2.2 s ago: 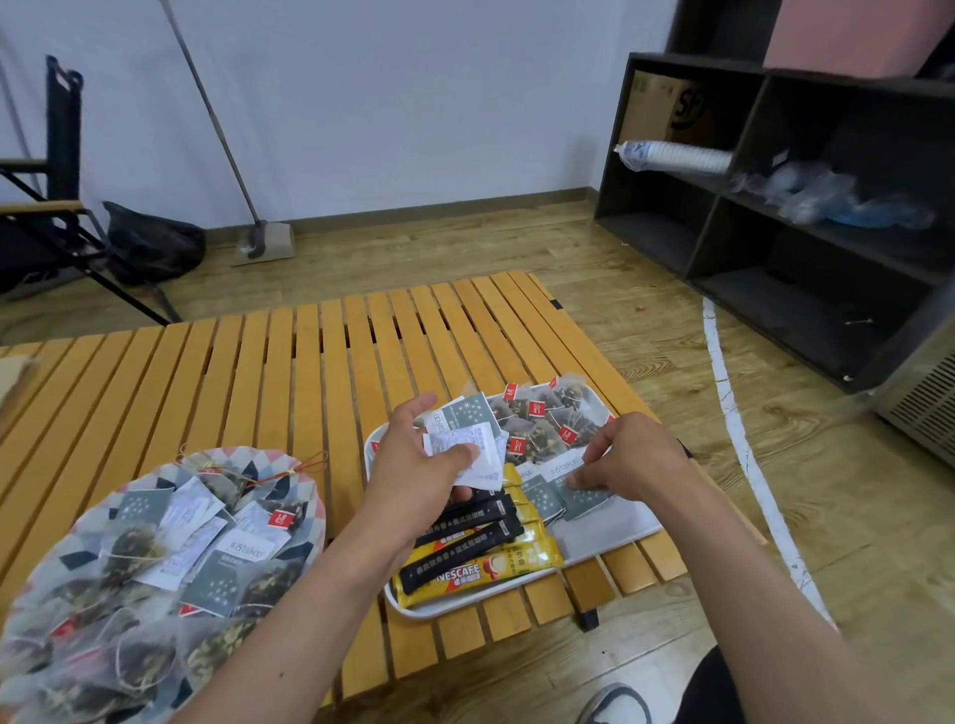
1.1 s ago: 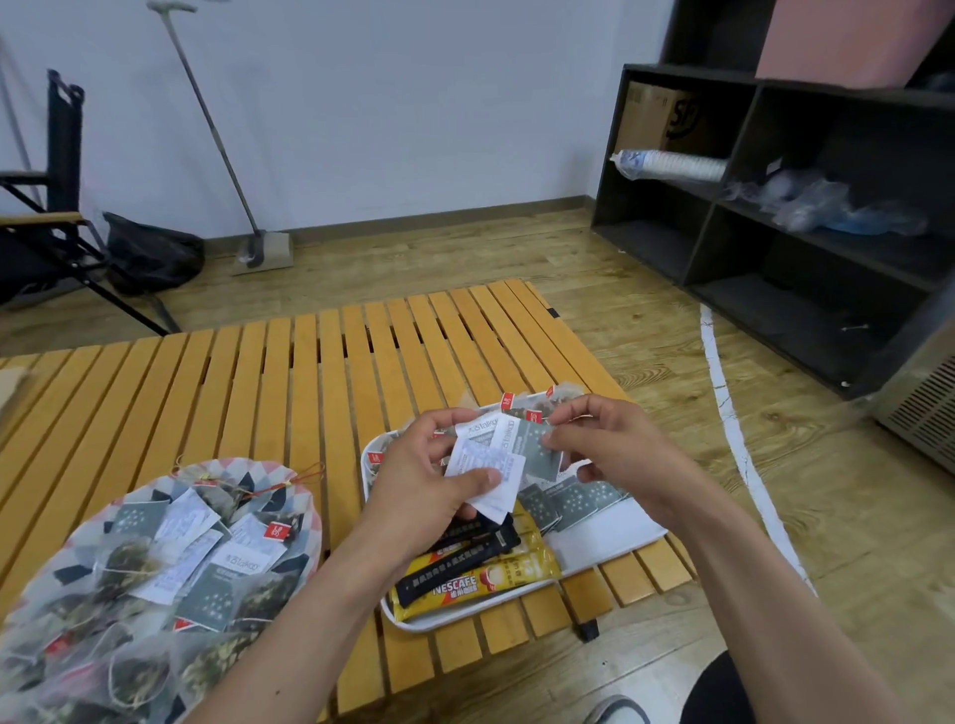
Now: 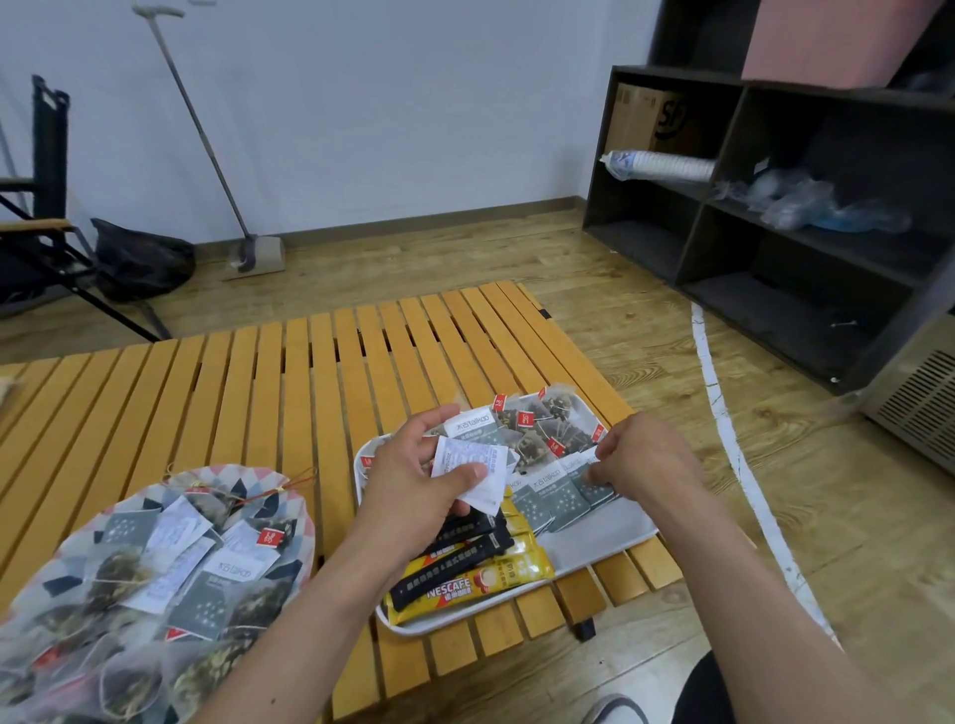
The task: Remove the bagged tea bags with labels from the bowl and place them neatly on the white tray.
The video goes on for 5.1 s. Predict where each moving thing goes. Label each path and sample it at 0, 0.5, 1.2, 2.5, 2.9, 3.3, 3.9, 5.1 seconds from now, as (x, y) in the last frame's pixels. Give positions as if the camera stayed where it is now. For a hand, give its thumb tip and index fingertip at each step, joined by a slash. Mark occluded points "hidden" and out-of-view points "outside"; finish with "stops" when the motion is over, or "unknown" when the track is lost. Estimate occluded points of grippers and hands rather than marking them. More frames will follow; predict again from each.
bunch of grey and white tea sachets: (472, 463) (487, 474) (481, 468) (453, 448) (453, 448) (466, 459) (482, 474) (509, 444)
grey tea sachet with white label: hidden (585, 419) (613, 468) hidden hidden hidden hidden hidden
grey tea sachet with white label: hidden hidden hidden hidden hidden (478, 440) (578, 475) (565, 493)
left hand: (484, 467)/(460, 406) (494, 478)/(477, 419) (485, 473)/(472, 417) (448, 437)/(453, 414) (450, 441)/(451, 414) (472, 446)/(446, 405) (482, 476)/(466, 412) (486, 440)/(480, 418)
right hand: (579, 472)/(601, 458) (600, 411)/(601, 407) (609, 446)/(626, 448) (548, 491)/(564, 484) (531, 496)/(555, 493) (511, 455)/(516, 422) (574, 458)/(580, 439) (524, 456)/(527, 437)

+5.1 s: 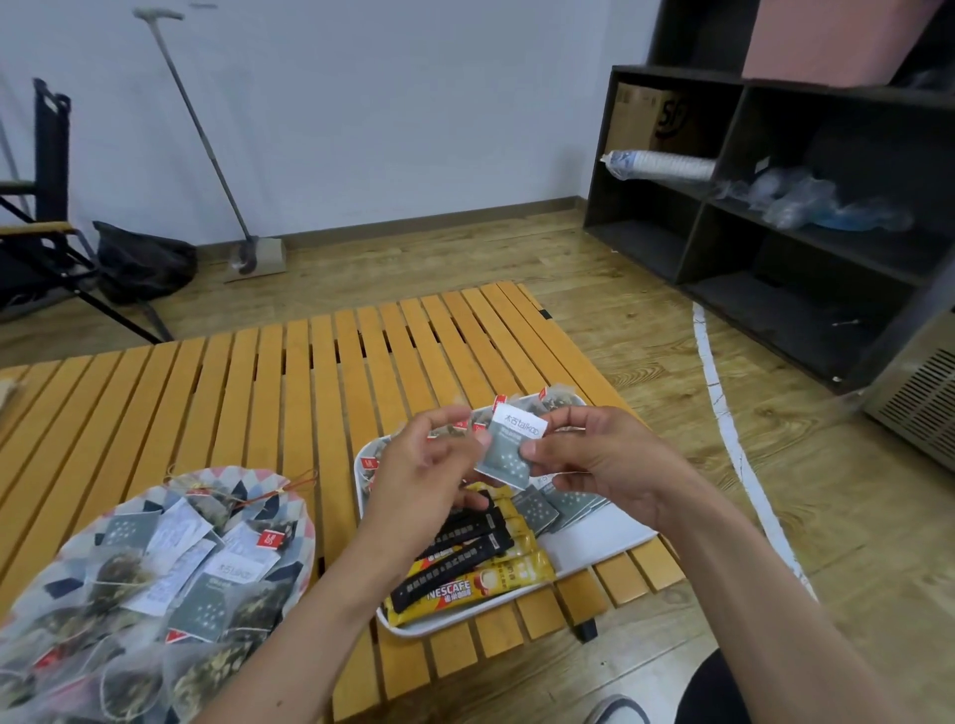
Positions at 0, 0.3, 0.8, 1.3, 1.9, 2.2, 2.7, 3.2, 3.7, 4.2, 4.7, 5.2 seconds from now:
bunch of grey and white tea sachets: (509, 445) (519, 443) (598, 472) (594, 474) hidden hidden hidden hidden hidden hidden hidden hidden
bunch of grey and white tea sachets: (164, 546) (164, 546) (164, 546) (164, 546) (164, 546) (140, 547) (184, 516) (261, 458) (401, 460) (434, 458) (480, 454) (471, 444)
grey tea sachet with white label: hidden hidden hidden hidden hidden hidden hidden (242, 437) (410, 439) (466, 457) (546, 439) (627, 460)
left hand: (485, 441)/(480, 419) (508, 463)/(495, 433) (474, 450)/(478, 445) (424, 464)/(424, 459) (92, 603)/(91, 593) (27, 612)/(98, 597) (145, 577)/(104, 532) (202, 509)/(157, 428) (394, 488)/(384, 413) (450, 465)/(430, 411) (510, 462)/(481, 411) (490, 447)/(456, 402)
right hand: (524, 457)/(527, 437) (536, 443)/(538, 428) (586, 466)/(600, 453) (573, 444)/(576, 438) (147, 532)/(183, 508) (96, 537)/(174, 523) (149, 530)/(180, 501) (236, 472)/(240, 457) (406, 462)/(394, 407) (464, 450)/(477, 426) (554, 440)/(557, 432) (625, 452)/(635, 452)

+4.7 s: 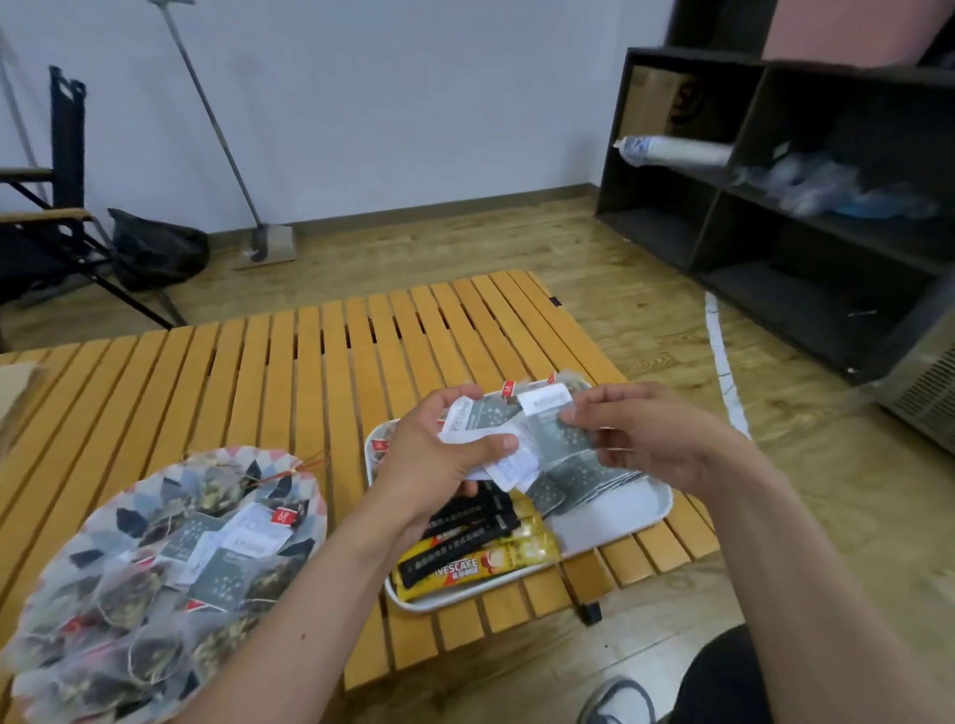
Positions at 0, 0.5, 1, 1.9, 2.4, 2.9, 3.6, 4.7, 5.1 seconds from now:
bunch of grey and white tea sachets: (488, 437) (480, 428) (482, 430) (467, 426) (457, 430) (460, 433) (450, 419) (457, 417) (461, 425)
grey tea sachet with white label: (554, 422) (634, 446) (630, 454) hidden hidden hidden hidden hidden hidden
grey tea sachet with white label: hidden hidden hidden (504, 432) (503, 416) (501, 423) (549, 477) (528, 482) (530, 483)
grey tea sachet with white label: hidden hidden hidden hidden hidden hidden (485, 415) (490, 414) (506, 419)
left hand: (517, 444)/(490, 394) (498, 430)/(465, 385) (502, 433)/(470, 388) (501, 433)/(461, 386) (476, 405)/(460, 395) (478, 434)/(457, 402) (459, 423)/(428, 374) (464, 424)/(432, 376) (478, 433)/(448, 386)
right hand: (562, 424)/(565, 416) (633, 438)/(643, 438) (614, 451)/(643, 450) (518, 456)/(512, 429) (512, 430)/(517, 411) (521, 446)/(522, 428) (550, 459)/(572, 462) (532, 479)/(549, 474) (513, 446)/(505, 408)

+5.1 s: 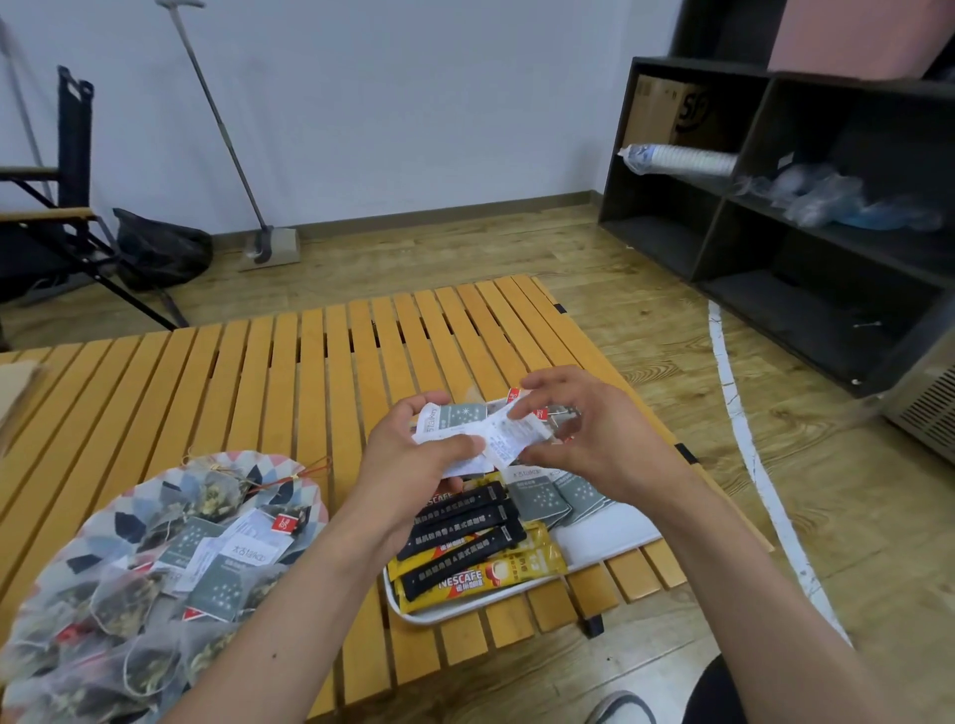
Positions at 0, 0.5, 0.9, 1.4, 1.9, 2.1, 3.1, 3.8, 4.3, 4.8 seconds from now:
bunch of grey and white tea sachets: (466, 433) (461, 432) (461, 434) (467, 435) (480, 448) (479, 450) (495, 447) (485, 452) (494, 451) (511, 453)
grey tea sachet with white label: (513, 428) (565, 448) (583, 464) (579, 483) stops
grey tea sachet with white label: hidden hidden hidden (473, 447) (499, 435) (500, 429) (611, 468) stops
grey tea sachet with white label: hidden hidden hidden hidden hidden hidden (519, 447) (650, 450) (642, 466) (637, 461)
left hand: (484, 442)/(454, 393) (482, 426)/(459, 385) (485, 433)/(462, 391) (478, 435)/(466, 395) (507, 445)/(481, 414) (514, 444)/(488, 414) (519, 468)/(496, 417) (490, 459)/(492, 414) (500, 452)/(501, 423) (504, 466)/(502, 430)
right hand: (519, 455)/(512, 417) (570, 447)/(579, 447) (588, 465)/(605, 456) (575, 476)/(595, 470) (527, 476)/(518, 428) (522, 449)/(522, 430) (611, 473)/(636, 466) (666, 438)/(670, 438) (629, 457)/(655, 459) (633, 423)/(654, 436)

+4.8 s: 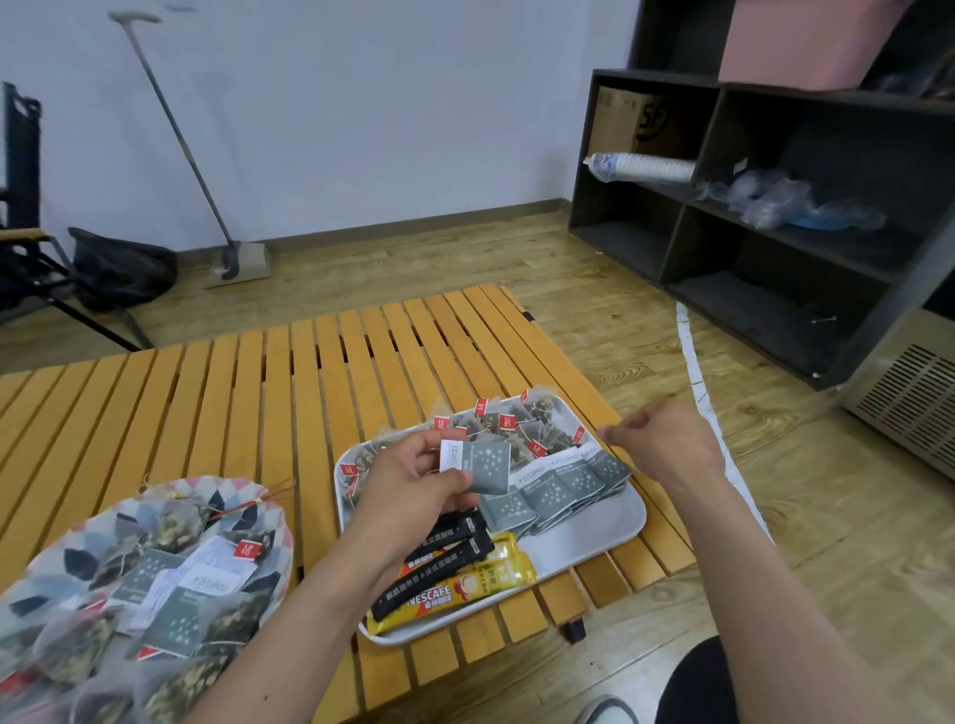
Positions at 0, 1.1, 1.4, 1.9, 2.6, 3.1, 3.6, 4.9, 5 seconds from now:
bunch of grey and white tea sachets: (476, 464) (500, 499) (501, 503) hidden hidden hidden hidden hidden hidden
bunch of grey and white tea sachets: (191, 596) (191, 596) (191, 596) (191, 596) (155, 534) (152, 498) (18, 507) (439, 433) (439, 437)
grey tea sachet with white label: hidden hidden hidden hidden hidden (128, 596) (122, 593) (541, 479) (537, 479)
grey tea sachet with white label: hidden hidden hidden hidden hidden hidden (38, 518) (454, 457) (453, 460)
grey tea sachet with white label: hidden hidden hidden hidden hidden hidden outside (438, 407) (438, 411)
left hand: (469, 477)/(467, 442) (461, 475)/(488, 458) (452, 503)/(488, 499) (129, 604)/(110, 570) (144, 586)/(108, 570) (129, 499)/(149, 493) outside (435, 441)/(427, 424) (435, 442)/(427, 426)
right hand: (597, 428)/(618, 439) (507, 502)/(517, 486) (508, 494)/(512, 476) (173, 597)/(174, 543) (151, 582)/(162, 531) (150, 530)/(148, 482) (160, 591)/(139, 554) (549, 465)/(562, 461) (546, 464)/(560, 463)

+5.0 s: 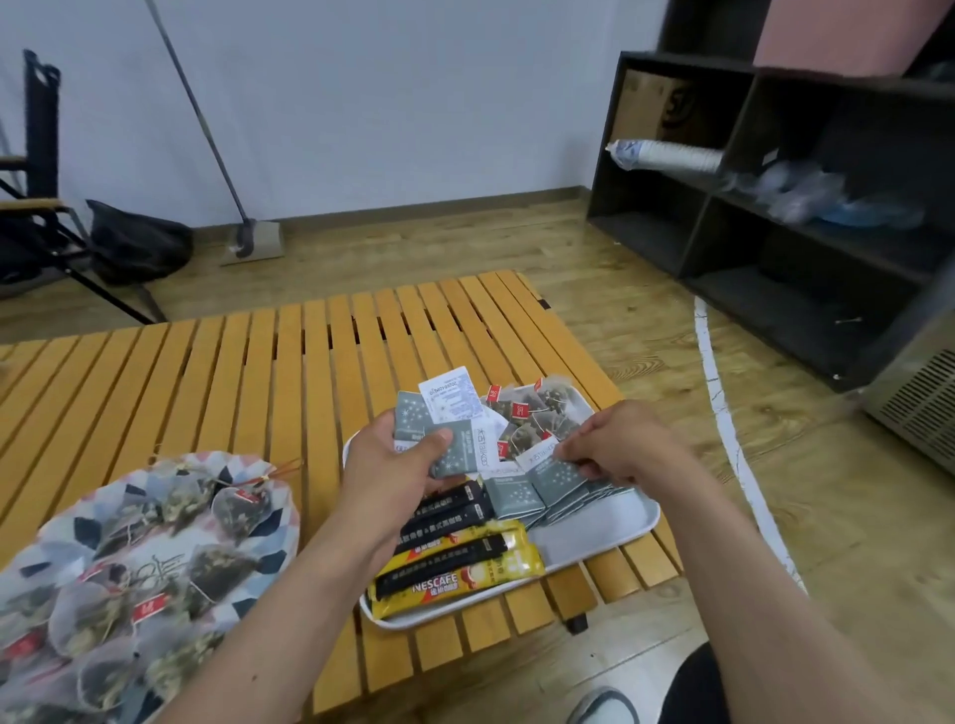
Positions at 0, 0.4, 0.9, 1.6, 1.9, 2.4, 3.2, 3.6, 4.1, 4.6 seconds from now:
bunch of grey and white tea sachets: (451, 422) (450, 424) (449, 427) (451, 436) (456, 439) (465, 448) (461, 448) (461, 450) (466, 442) (468, 439)
grey tea sachet with white label: (464, 446) (465, 450) (481, 464) (611, 454) (594, 463) (592, 468) (592, 468) (592, 468) (592, 468) hidden
grey tea sachet with white label: (451, 396) (451, 399) (447, 409) (441, 416) (447, 420) (470, 428) (624, 423) (624, 452) (621, 455) hidden
left hand: (447, 428)/(439, 411) (448, 432)/(439, 412) (468, 443)/(454, 418) (466, 439)/(453, 415) (472, 444)/(459, 417) (488, 458)/(475, 428) (481, 445)/(474, 431) (476, 440)/(475, 430) (480, 458)/(467, 423) (486, 459)/(480, 430)
right hand: (559, 455)/(573, 455) (551, 467)/(578, 460) (487, 467)/(499, 435) (592, 439)/(621, 432) (581, 447)/(601, 442) (541, 396)/(553, 399) (633, 423)/(641, 422) (627, 453)/(645, 453) (623, 415)/(639, 424) (524, 392)/(519, 439)

